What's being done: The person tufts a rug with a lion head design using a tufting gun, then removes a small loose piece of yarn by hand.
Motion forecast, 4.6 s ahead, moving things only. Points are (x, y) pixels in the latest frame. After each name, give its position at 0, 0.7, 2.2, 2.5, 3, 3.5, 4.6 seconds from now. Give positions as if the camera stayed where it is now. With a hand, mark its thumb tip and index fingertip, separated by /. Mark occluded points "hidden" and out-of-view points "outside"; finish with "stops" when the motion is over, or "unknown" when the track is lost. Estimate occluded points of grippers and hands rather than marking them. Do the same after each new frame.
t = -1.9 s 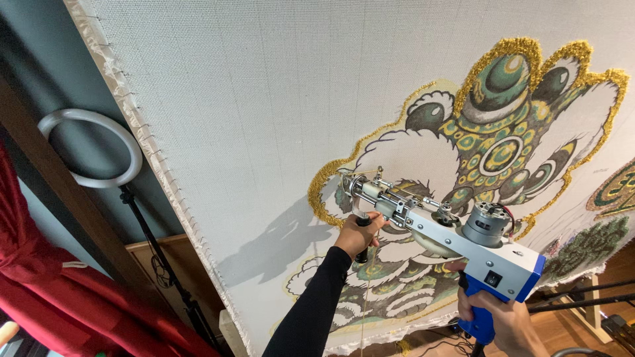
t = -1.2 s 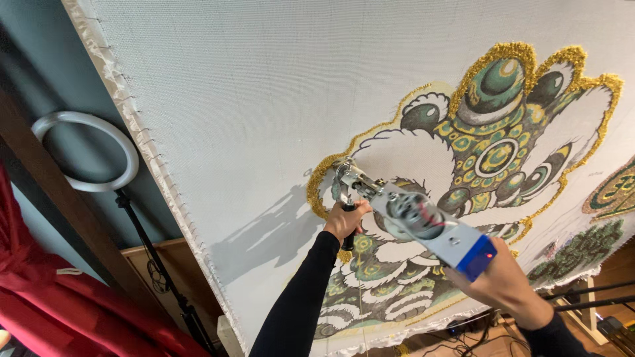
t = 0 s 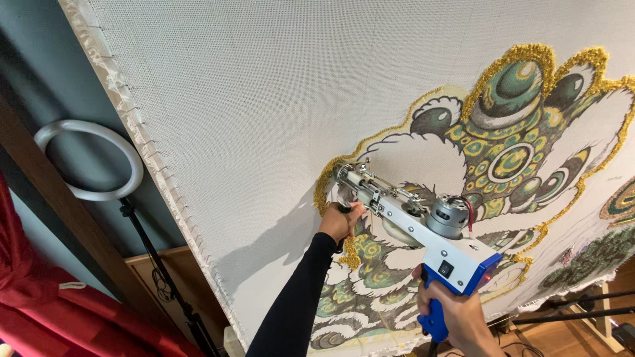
blue and silver tufting gun: (422, 236) (430, 238) (437, 242) (422, 236) (424, 230) (428, 226) (441, 224)
left hand: (363, 207)/(362, 215) (367, 213)/(365, 214) (373, 220)/(373, 220) (362, 211)/(360, 214) (359, 204)/(355, 210) (359, 201)/(349, 212) (373, 197)/(363, 206)
right hand: (425, 287)/(420, 277) (430, 300)/(407, 279) (443, 307)/(424, 281) (417, 291)/(406, 280) (416, 286)/(403, 276) (421, 281)/(407, 272) (436, 281)/(421, 271)

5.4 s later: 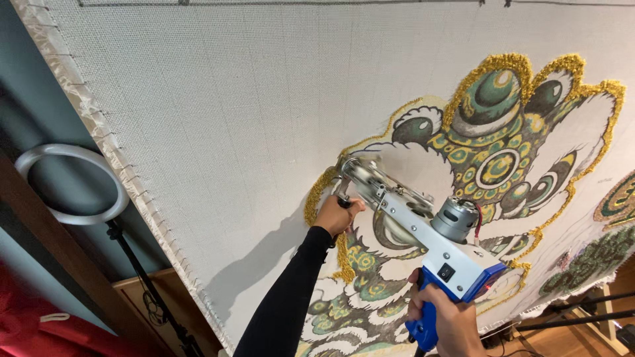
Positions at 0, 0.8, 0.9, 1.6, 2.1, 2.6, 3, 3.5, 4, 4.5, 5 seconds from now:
blue and silver tufting gun: (421, 230) (431, 224) (433, 225) (503, 266) (461, 271) (453, 265) (419, 242) (414, 238) (419, 235) (423, 235) (427, 234)
left hand: (364, 202)/(360, 209) (368, 194)/(368, 199) (369, 196)/(369, 201) (415, 229)/(416, 227) (387, 248)/(390, 255) (379, 247)/(384, 249) (360, 225)/(358, 227) (352, 214)/(342, 224) (353, 213)/(340, 222) (353, 212)/(342, 222) (358, 209)/(348, 220)
right hand: (423, 288)/(417, 279) (431, 287)/(421, 274) (433, 288)/(422, 274) (528, 351)/(485, 307) (485, 353)/(446, 317) (473, 341)/(438, 311) (421, 301)/(400, 283) (409, 295)/(395, 286) (413, 292)/(400, 285) (416, 291)/(402, 284) (422, 289)/(407, 282)

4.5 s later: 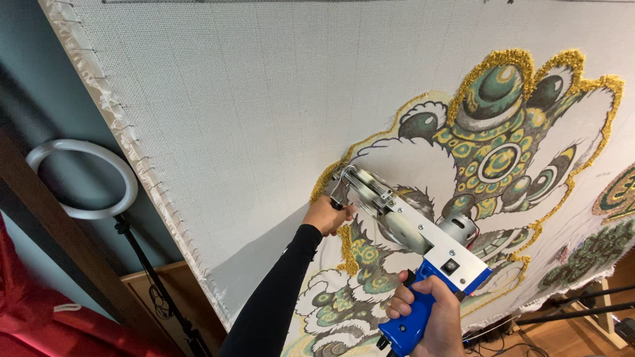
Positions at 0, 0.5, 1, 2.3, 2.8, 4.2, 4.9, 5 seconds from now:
blue and silver tufting gun: (425, 230) (429, 228) (433, 226) (432, 227) (437, 222) (467, 272) (453, 261) (449, 256)
left hand: (355, 207)/(344, 217) (360, 204)/(349, 215) (365, 202)/(356, 211) (366, 196)/(363, 204) (369, 191)/(366, 199) (391, 243)/(393, 251) (376, 240)/(378, 248) (377, 236)/(373, 245)
right hand: (418, 284)/(404, 277) (424, 282)/(409, 275) (427, 284)/(411, 274) (428, 285)/(419, 275) (436, 281)/(424, 272) (491, 352)/(455, 314) (468, 332)/(436, 303) (459, 323)/(431, 297)

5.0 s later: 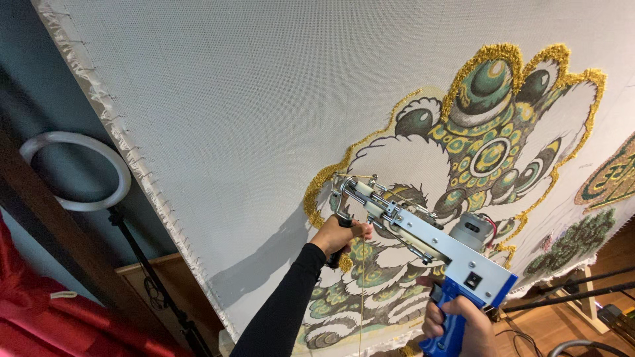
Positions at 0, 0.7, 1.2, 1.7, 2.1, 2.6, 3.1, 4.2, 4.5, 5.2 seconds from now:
blue and silver tufting gun: (438, 243) (409, 224) (408, 221) (416, 222) (417, 218) (416, 218) (412, 219) (415, 213) (416, 210) (426, 205)
left hand: (369, 226)/(366, 235) (346, 205)/(336, 216) (343, 204)/(335, 215) (345, 203)/(339, 211) (348, 200)/(340, 210) (348, 198)/(343, 206) (349, 196)/(346, 203) (351, 189)/(349, 195) (354, 186)/(352, 194) (356, 178)/(357, 185)
right hand: (447, 306)/(421, 283) (400, 273)/(389, 269) (401, 271)/(385, 265) (406, 268)/(394, 265) (409, 266)/(397, 263) (409, 267)/(397, 262) (408, 270)/(399, 262) (412, 264)/(406, 257) (413, 262)/(408, 257) (427, 255)/(419, 247)

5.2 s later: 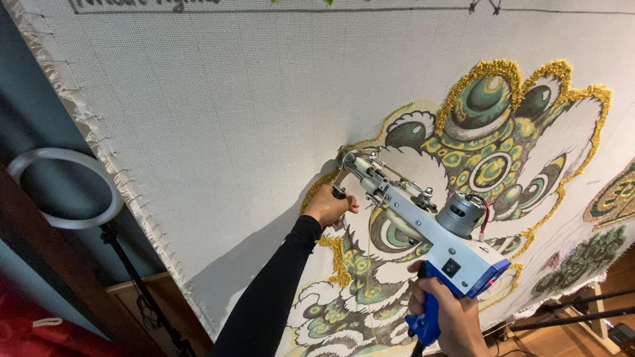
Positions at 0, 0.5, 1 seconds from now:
blue and silver tufting gun: (423, 227) (429, 231) (506, 271)
left hand: (352, 198)/(354, 206) (360, 204)/(361, 209) (420, 245)/(422, 247)
right hand: (425, 280)/(416, 272) (432, 291)/(421, 277) (534, 350)/(501, 313)

